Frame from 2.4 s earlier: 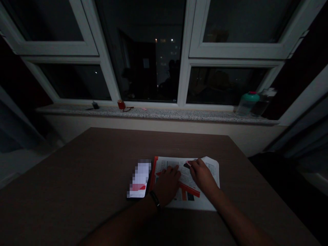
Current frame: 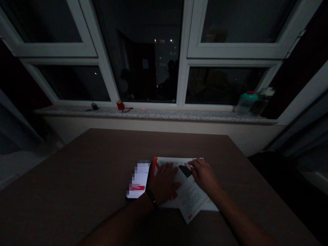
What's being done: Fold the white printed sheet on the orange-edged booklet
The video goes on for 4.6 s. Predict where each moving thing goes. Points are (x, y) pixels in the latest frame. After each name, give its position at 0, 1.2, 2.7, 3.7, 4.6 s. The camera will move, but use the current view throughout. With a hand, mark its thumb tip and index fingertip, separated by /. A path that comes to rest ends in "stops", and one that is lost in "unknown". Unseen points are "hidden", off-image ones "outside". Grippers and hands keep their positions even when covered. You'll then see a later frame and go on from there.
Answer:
white printed sheet with orange edge: (189, 191) (174, 208) (168, 204) (170, 197) (169, 186)
left hand: (179, 184)/(179, 169) (183, 196)/(185, 176) (180, 188)/(182, 171) (178, 184)/(182, 172) (178, 184)/(182, 171)
right hand: (193, 168)/(188, 165) (192, 172)/(189, 168) (184, 179)/(183, 163) (185, 178)/(183, 162) (184, 181)/(183, 163)

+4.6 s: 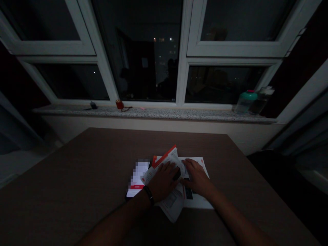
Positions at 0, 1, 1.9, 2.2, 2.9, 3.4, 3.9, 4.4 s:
white printed sheet with orange edge: (168, 184) (166, 180) (166, 180) (166, 179) (166, 179) (172, 182) (179, 182) (183, 183)
right hand: (183, 180)/(183, 162) (183, 183)/(182, 163) (184, 191)/(181, 164) (185, 199)/(181, 165) (189, 173)/(186, 168) (191, 168)/(186, 166) (187, 178)/(183, 171) (188, 175)/(185, 169)

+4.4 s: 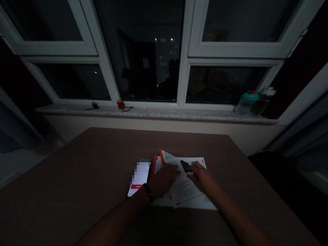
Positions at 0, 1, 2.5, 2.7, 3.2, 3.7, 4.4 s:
white printed sheet with orange edge: (183, 183) (184, 181) (185, 175) (185, 175) (183, 175) (182, 174) (186, 173)
left hand: (173, 179)/(181, 173) (170, 180)/(180, 174) (181, 190)/(183, 181) (180, 190)/(183, 179) (177, 186)/(181, 173) (177, 184)/(178, 170) (179, 185)/(180, 171)
right hand: (189, 175)/(185, 169) (187, 178)/(185, 170) (187, 191)/(183, 180) (187, 192)/(183, 180) (188, 192)/(184, 180) (187, 192)/(184, 179) (193, 189)/(190, 178)

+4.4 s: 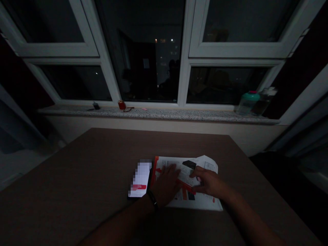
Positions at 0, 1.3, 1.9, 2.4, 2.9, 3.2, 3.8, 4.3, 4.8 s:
white printed sheet with orange edge: (187, 174) (185, 185) (184, 191) (184, 191) (185, 189) (185, 188) (180, 189) (177, 190) (170, 188)
small pink tool: hidden hidden hidden (191, 177) (195, 175) (195, 175) (192, 176) (192, 171) (190, 174)
left hand: (180, 185)/(181, 171) (178, 184)/(176, 167) (172, 184)/(178, 170) (178, 189)/(179, 171) (177, 190)/(178, 170) (178, 183)/(178, 170) (175, 182)/(176, 169) (176, 183)/(179, 171) (178, 184)/(182, 172)
right hand: (194, 189)/(191, 179) (187, 187)/(182, 180) (186, 183)/(183, 179) (187, 178)/(183, 170) (192, 176)/(189, 171) (193, 176)/(190, 173) (190, 179)/(187, 173) (191, 172)/(186, 169) (189, 174)/(186, 171)

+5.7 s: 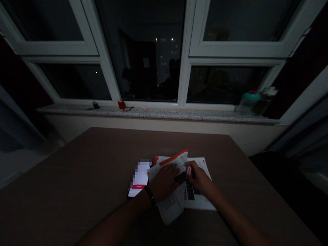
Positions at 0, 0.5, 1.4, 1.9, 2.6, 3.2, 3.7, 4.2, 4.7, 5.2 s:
white printed sheet with orange edge: (169, 187) (169, 186) (169, 187) (169, 186) (169, 187) (170, 179) stops
small pink tool: (189, 171) (189, 173) (187, 176) (187, 175) (186, 178) (188, 173) (187, 175) (186, 180) (185, 184) (185, 183)
left hand: (178, 184)/(182, 171) (178, 184)/(182, 172) (179, 188)/(181, 171) (179, 187)/(181, 171) (181, 190)/(182, 173) (180, 187)/(184, 172) stops
right hand: (190, 176)/(186, 167) (188, 174)/(189, 173) (186, 178)/(191, 178) (187, 178)/(190, 178) (186, 181)/(190, 180) (187, 174)/(190, 176) (187, 178)/(191, 179) (185, 183)/(190, 183) (185, 188)/(190, 187) (186, 190)/(190, 189)

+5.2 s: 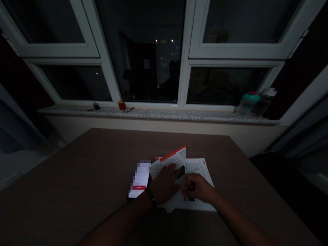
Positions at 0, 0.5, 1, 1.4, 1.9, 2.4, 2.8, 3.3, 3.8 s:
small pink tool: (185, 184) (185, 183) (186, 181) (186, 181) (186, 181) (185, 183) (186, 177) (186, 178) (186, 181)
right hand: (186, 191)/(190, 190) (185, 194)/(189, 192) (186, 185)/(191, 184) (185, 197)/(189, 193) (186, 183)/(190, 183) (185, 185)/(189, 185) (186, 180)/(188, 179) (186, 181)/(188, 180) (186, 184)/(188, 184)

